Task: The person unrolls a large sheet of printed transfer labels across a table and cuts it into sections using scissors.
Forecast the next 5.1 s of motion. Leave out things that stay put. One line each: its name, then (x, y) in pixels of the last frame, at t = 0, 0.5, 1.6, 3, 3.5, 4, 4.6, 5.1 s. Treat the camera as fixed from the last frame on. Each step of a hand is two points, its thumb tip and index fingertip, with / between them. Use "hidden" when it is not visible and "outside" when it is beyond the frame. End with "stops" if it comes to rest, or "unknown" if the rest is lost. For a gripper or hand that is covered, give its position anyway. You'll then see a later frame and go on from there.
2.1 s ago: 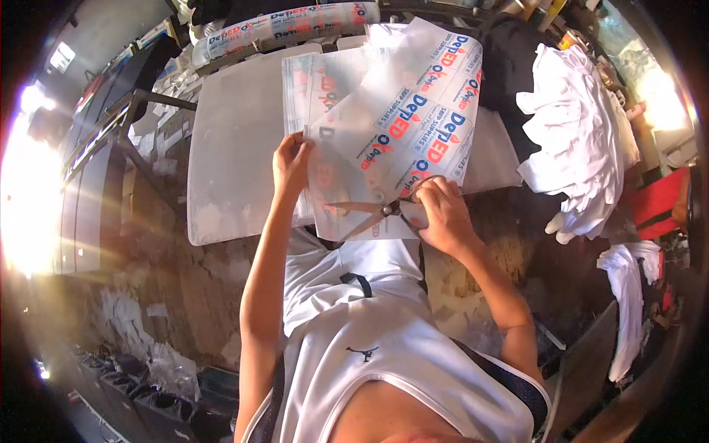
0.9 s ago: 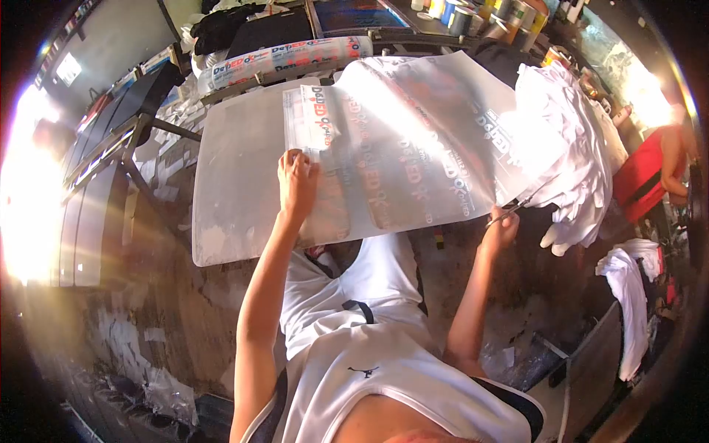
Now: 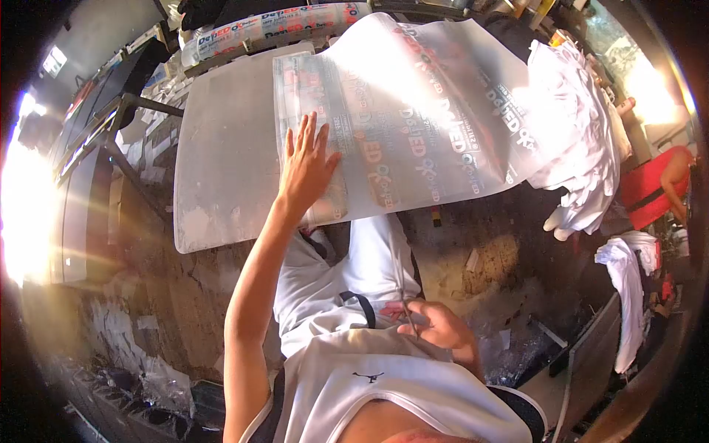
metal scissors: (401, 293) (414, 253) (408, 235) (387, 235) (383, 236) (388, 243) (386, 275) (380, 256)
translucent sheet of printed transfer labels: (412, 117) (408, 113) (405, 110) hidden hidden (400, 115) (399, 125) (393, 117)
left hand: (337, 154)/(323, 128) (339, 166)/(327, 137) (341, 169)/(327, 138) unknown
right hand: (399, 330)/(390, 309) (410, 295)/(410, 281) (399, 281)/(394, 271) (387, 278)/(381, 268) (390, 280)/(381, 269) (395, 287)/(387, 277) (392, 314)/(388, 310) (386, 294)/(379, 290)

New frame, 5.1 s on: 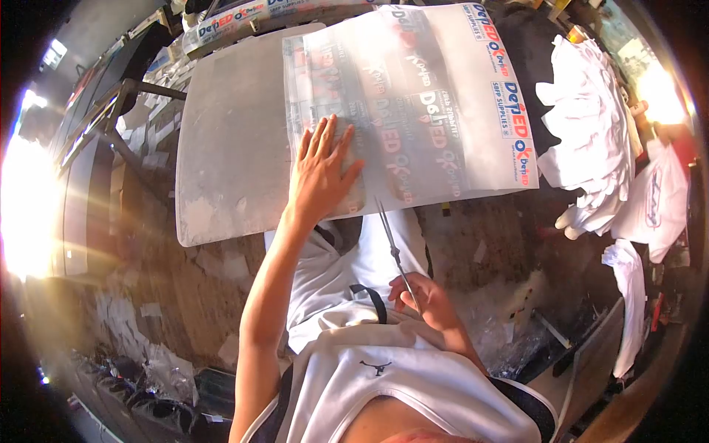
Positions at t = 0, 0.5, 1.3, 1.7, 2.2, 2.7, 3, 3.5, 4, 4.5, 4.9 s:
metal scissors: (395, 253) (391, 242) (387, 235) (390, 234) (387, 232) (386, 237) (384, 230) (383, 216) (379, 197) (382, 187) (380, 181)
translucent sheet of printed transfer labels: (414, 105) (414, 106) (410, 110) (411, 103) (411, 111) (410, 119) (407, 121) (403, 126) (398, 122) (395, 112) (395, 109)
right hand: (401, 293)/(392, 288) (394, 284)/(387, 276) (392, 271)/(379, 270) (395, 270)/(382, 270) (393, 267)/(380, 270) (394, 268)/(383, 277) (393, 262)/(382, 271) (390, 238)/(380, 251) (386, 222)/(377, 235) (390, 214)/(382, 229) (390, 207)/(382, 222)

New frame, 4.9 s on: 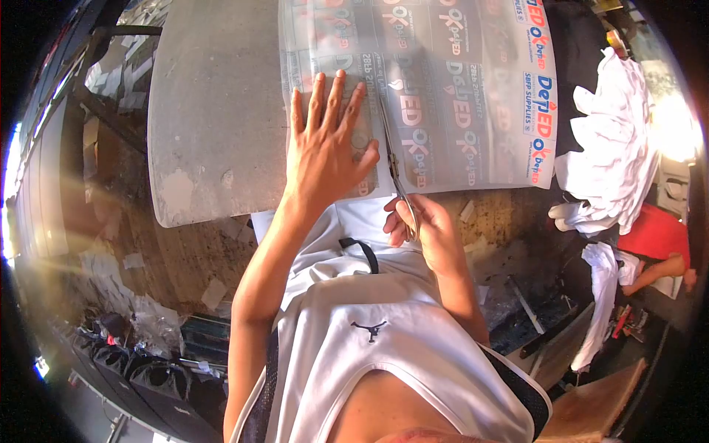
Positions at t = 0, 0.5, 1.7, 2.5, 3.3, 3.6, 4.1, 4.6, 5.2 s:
metal scissors: (393, 165) (395, 158) (389, 146) (386, 139) (386, 130) (385, 126) (385, 121) (385, 115) (385, 108)
right hand: (401, 201)/(389, 212) (403, 197)/(392, 207) (398, 183)/(388, 196) (396, 174)/(384, 187) (397, 164)/(385, 180) (397, 159)/(386, 177) (397, 155)/(387, 172) (397, 147)/(386, 165) (399, 138)/(382, 153)

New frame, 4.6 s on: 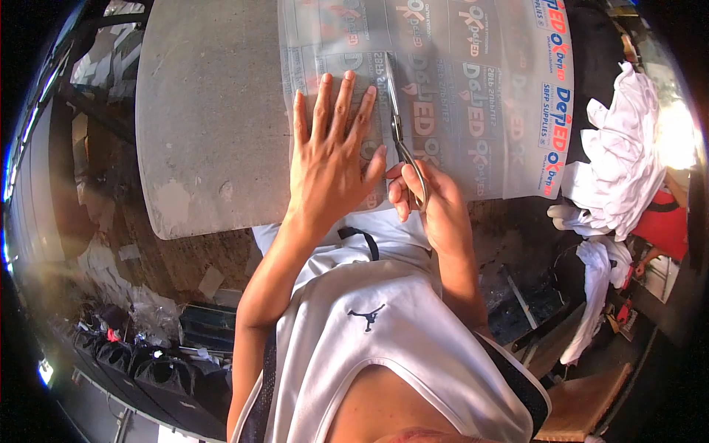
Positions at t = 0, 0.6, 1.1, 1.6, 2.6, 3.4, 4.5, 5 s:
metal scissors: (397, 127) (397, 120) (396, 114) (393, 101) (383, 45) (384, 35) (383, 19) (380, 7)
translucent sheet of printed transfer labels: (434, 89) (436, 87) (436, 85) (438, 80) (456, 71) (456, 70) stops
right hand: (409, 166)/(395, 181) (412, 155)/(392, 168) (411, 148)/(391, 163) (411, 129)/(390, 144) (398, 61)/(380, 78) (393, 51)/(379, 69) (390, 29)/(378, 48) (389, 20)/(376, 37)

